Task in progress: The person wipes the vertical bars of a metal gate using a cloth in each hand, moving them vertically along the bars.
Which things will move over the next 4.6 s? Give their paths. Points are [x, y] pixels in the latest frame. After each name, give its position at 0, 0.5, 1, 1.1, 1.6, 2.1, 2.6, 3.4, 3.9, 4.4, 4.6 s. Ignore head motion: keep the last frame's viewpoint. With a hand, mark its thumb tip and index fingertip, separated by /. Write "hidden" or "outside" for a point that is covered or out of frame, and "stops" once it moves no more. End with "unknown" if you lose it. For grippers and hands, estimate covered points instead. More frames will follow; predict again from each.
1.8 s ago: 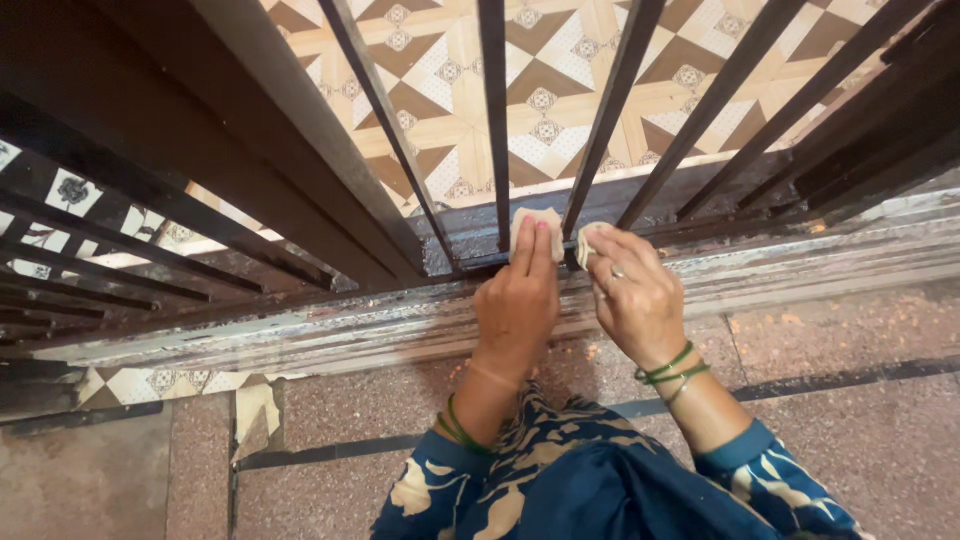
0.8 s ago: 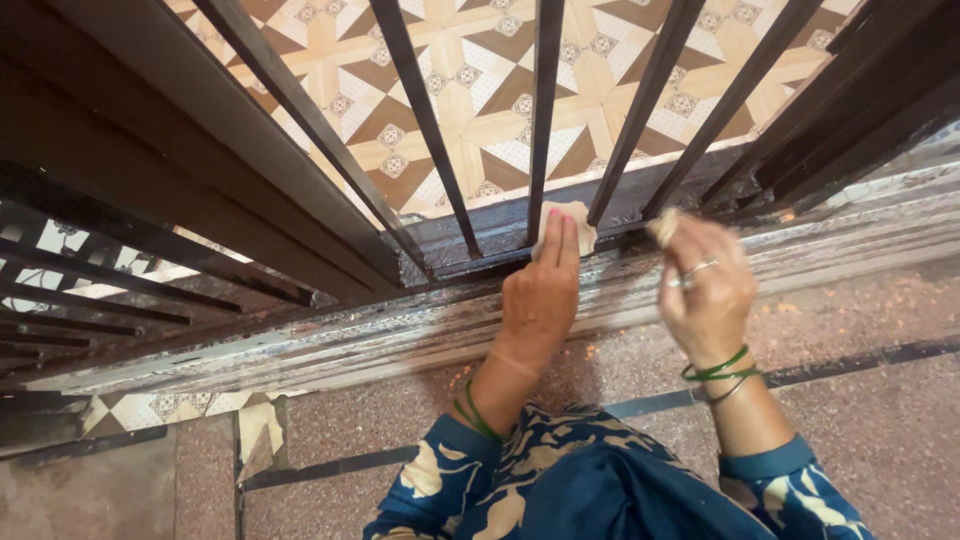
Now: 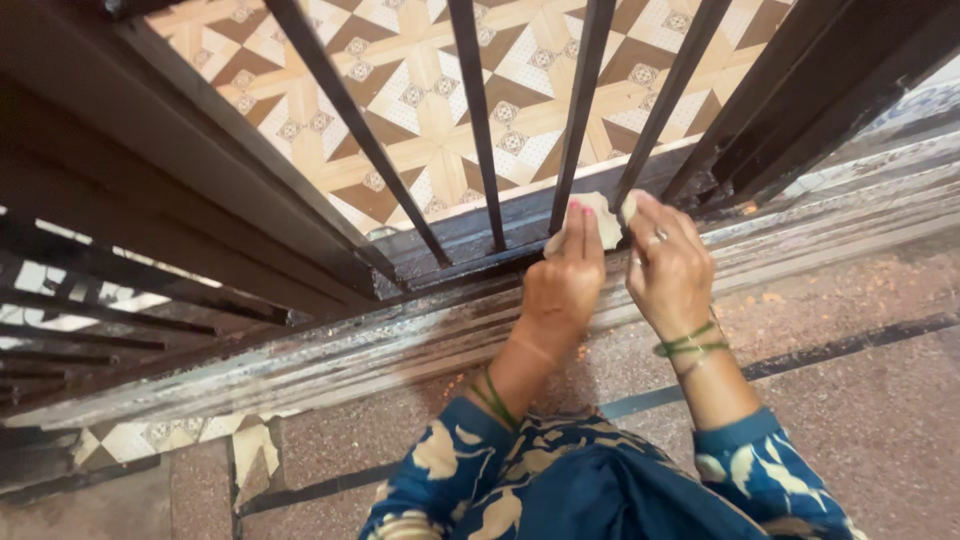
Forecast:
off-white cloth: [590, 220] [587, 222] [588, 220] [586, 221] [585, 220] [630, 264] [580, 288] [591, 268] [647, 186] [764, 15] [704, 89]
yellowish beige cloth: [633, 207] [675, 178] [941, 6] outside [751, 147] [696, 278] [650, 290] [868, 89] [855, 29] [809, 148] [867, 38]
left hand: [584, 245]/[586, 204] [581, 251]/[583, 213] [579, 253]/[585, 211] [579, 254]/[585, 212] [578, 253]/[583, 215] [621, 275]/[620, 279] [618, 290]/[613, 288] [576, 280]/[568, 290] [594, 230]/[622, 177] [727, 44]/outside [686, 116]/[700, 78]
right hand: [643, 241]/[627, 211] [689, 208]/[679, 182] [905, 57]/[904, 15] [910, 30]/outside [737, 162]/[745, 165] [734, 256]/[720, 255] [689, 273]/[684, 246] outside/[941, 12] [849, 58]/[885, 38] [827, 123]/[857, 113] [862, 17]/outside

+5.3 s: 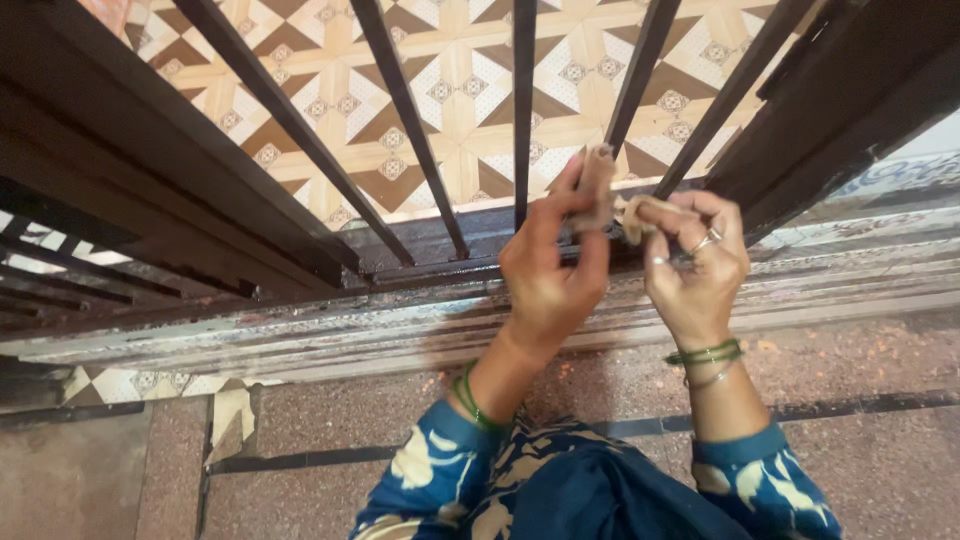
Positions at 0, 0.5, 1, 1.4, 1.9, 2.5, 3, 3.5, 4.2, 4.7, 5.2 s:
off-white cloth: [595, 187] [551, 173] [631, 105] [616, 147] [568, 220] [526, 167] [511, 226] [347, 156] [451, 199] [413, 237] [338, 174]
yellowish beige cloth: [639, 216] [683, 225] [731, 81] [661, 202] [651, 243] [598, 174] [560, 251] [530, 150] [514, 218] [492, 261] [409, 204]
left hand: [587, 213]/[586, 192] [520, 230]/[517, 192] [645, 161]/[640, 128] [609, 186]/[582, 135] [541, 258]/[545, 212] [501, 201]/[499, 158] [497, 245]/[488, 206] [324, 216]/[310, 167] [447, 212]/[414, 194] [403, 255]/[386, 241] [357, 198]/[306, 180]
right hand: [655, 220]/[650, 205] [682, 221]/[708, 199] [721, 92]/[742, 80] [661, 200]/[683, 193] [655, 237]/[678, 223] [602, 186]/[620, 172] [565, 252]/[580, 244] [539, 162]/[547, 143] [514, 222]/[527, 216] [500, 262]/[504, 247] [429, 213]/[428, 199]

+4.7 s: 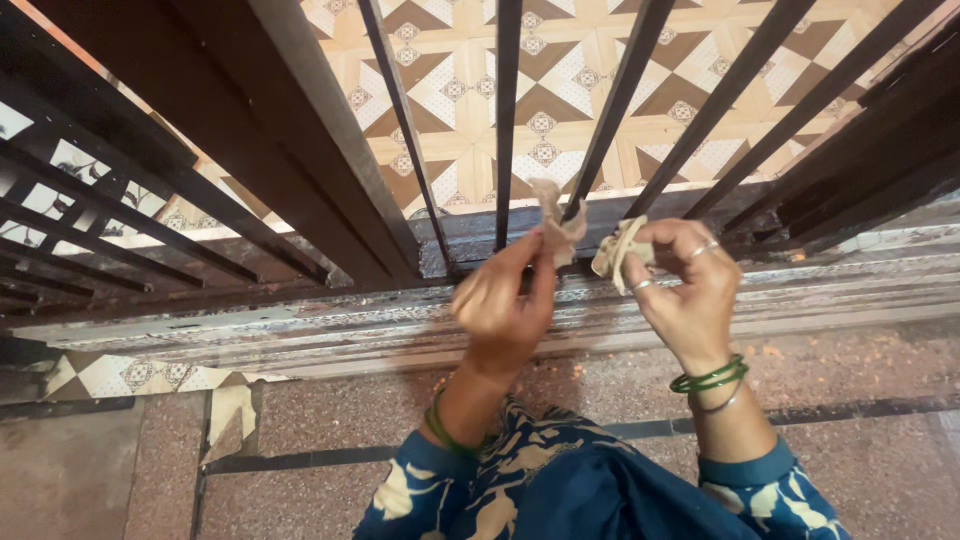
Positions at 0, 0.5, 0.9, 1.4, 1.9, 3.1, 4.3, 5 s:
off-white cloth: [559, 222] [512, 152] [509, 221] [468, 233] [428, 180] [494, 244] [556, 240] [613, 243]
yellowish beige cloth: [621, 251] [568, 188] [556, 237] [550, 249] [486, 204] [576, 256] [643, 227] [672, 259]
left hand: [544, 240]/[534, 224] [518, 178]/[485, 156] [507, 238]/[486, 223] [447, 257]/[436, 246] [439, 204]/[408, 188] [484, 270]/[484, 241] [543, 265]/[546, 231] [598, 264]/[598, 227]
right hand: [630, 251]/[637, 237] [586, 197]/[596, 182] [564, 241]/[573, 231] [554, 254]/[558, 236] [497, 221]/[494, 205] [590, 261]/[583, 243] [650, 255]/[633, 222] [698, 261]/[682, 241]

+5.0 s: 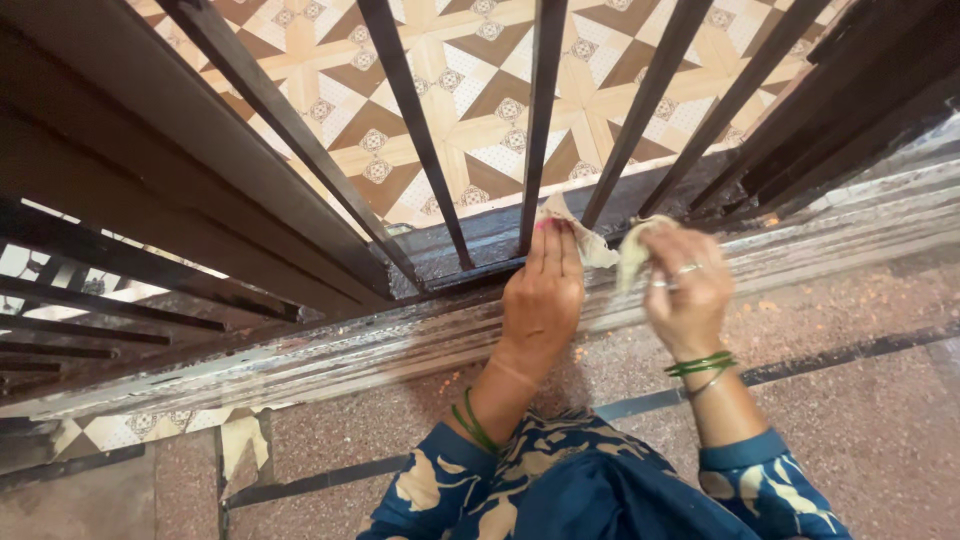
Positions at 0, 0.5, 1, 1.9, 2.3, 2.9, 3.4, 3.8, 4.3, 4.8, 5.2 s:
off-white cloth: [578, 235] [572, 227] [568, 225] [570, 225] [571, 225] [570, 225] [571, 228] [578, 232] [522, 151] [506, 191] [477, 207]
yellowish beige cloth: [638, 245] [651, 211] [795, 124] outside [841, 116] [823, 135] [720, 182] [807, 137] [681, 171] [681, 168] [619, 165]
left hand: [565, 258]/[560, 221] [560, 256]/[559, 220] [560, 257]/[559, 220] [561, 257]/[563, 218] [559, 258]/[563, 219] [559, 259]/[562, 219] [556, 257]/[559, 219] [562, 259]/[557, 225] [535, 189]/[525, 171] [524, 225]/[515, 210] [483, 246]/[472, 224]
right hand: [664, 243]/[644, 226] [660, 236]/[644, 203] [829, 119]/[837, 99] outside [823, 118]/[822, 102] [797, 146]/[798, 140] [708, 183]/[712, 189] [778, 144]/[772, 129] [675, 178]/[677, 171] [661, 154]/[664, 134] [611, 179]/[600, 177]

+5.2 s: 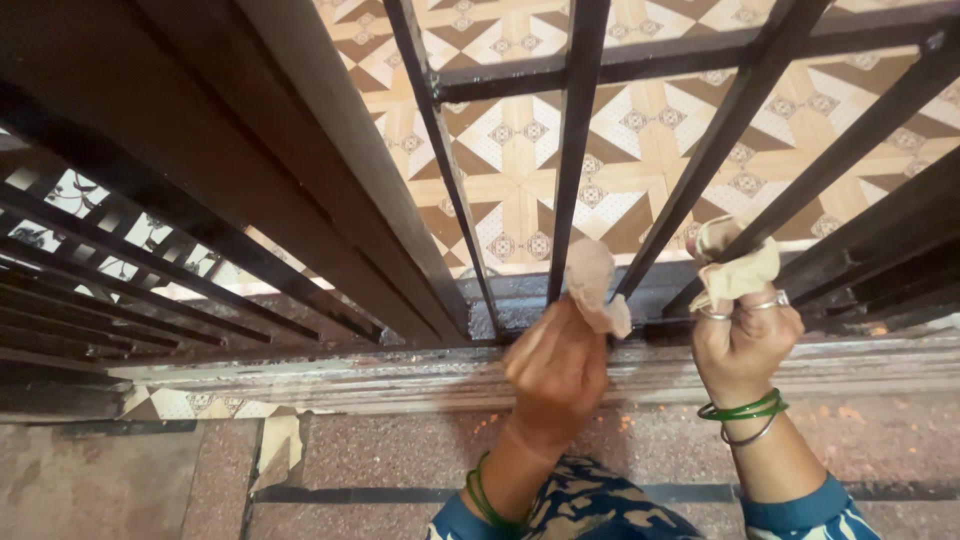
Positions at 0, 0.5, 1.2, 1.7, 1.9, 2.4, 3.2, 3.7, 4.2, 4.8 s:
off-white cloth: [594, 285] [571, 238] [539, 315] [427, 282] [493, 219] [485, 274] [529, 350] [546, 321] [544, 344] [551, 346]
yellowish beige cloth: [735, 267] [701, 306] [657, 254] [618, 323] [620, 323] [620, 277] [568, 324] [578, 337] [589, 350] [621, 333]
left hand: [592, 322]/[587, 301] [550, 290]/[549, 265] [518, 331]/[514, 306] [393, 323]/[382, 297] [466, 280]/[459, 240] [499, 299]/[468, 274] [510, 365]/[508, 331] [542, 353]/[538, 313] [526, 369]/[531, 330] [531, 377]/[534, 336]
right hand: [725, 279]/[712, 274] [705, 323]/[697, 315] [655, 261]/[633, 269] [632, 339]/[619, 314] [638, 343]/[628, 320] [620, 315]/[593, 295] [581, 347]/[564, 316] [586, 359]/[572, 337] [615, 374]/[594, 348] [634, 354]/[621, 326]

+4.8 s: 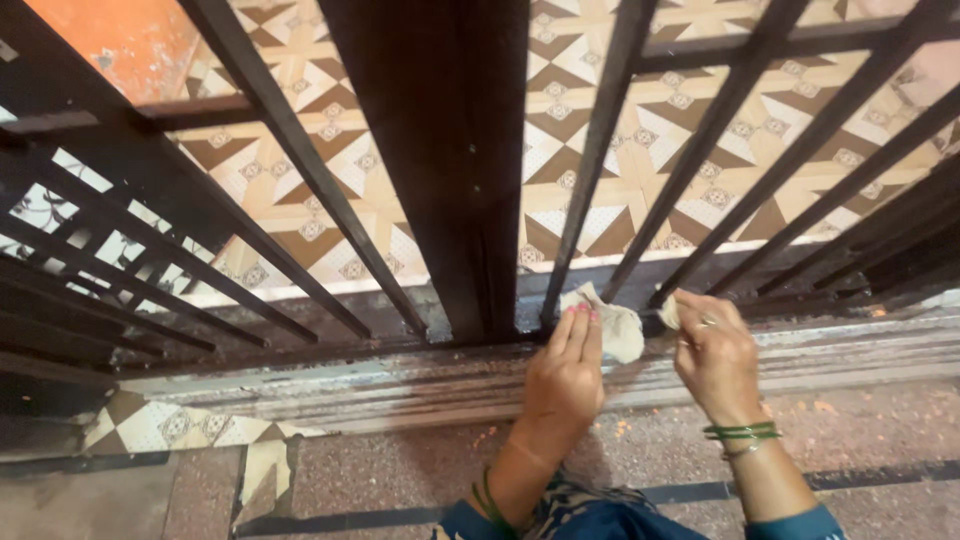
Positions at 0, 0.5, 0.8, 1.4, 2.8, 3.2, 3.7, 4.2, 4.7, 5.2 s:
off-white cloth: [609, 324] [607, 325] [611, 324] [497, 358] [346, 369] [180, 275] [255, 228] [320, 299] [304, 330] [181, 232]
yellowish beige cloth: [670, 310] [719, 298] [771, 305] [784, 295] [287, 248] [356, 336] [335, 279] [346, 268] [380, 321] [243, 234]
left hand: [589, 356]/[593, 315] [583, 355]/[590, 311] [589, 352]/[595, 313] [498, 381]/[489, 363] [320, 381]/[321, 359] [175, 302]/[135, 269] [262, 270]/[242, 235] [332, 323]/[323, 304] [297, 352]/[292, 331] [184, 258]/[135, 232]
right hand: [683, 329]/[671, 304] [729, 315]/[730, 290] [778, 297]/[771, 284] [784, 303]/[793, 296] [329, 233]/[269, 210] [396, 321]/[375, 295] [347, 287]/[345, 248] [365, 285]/[352, 247] [396, 331]/[398, 299] [253, 238]/[239, 202]

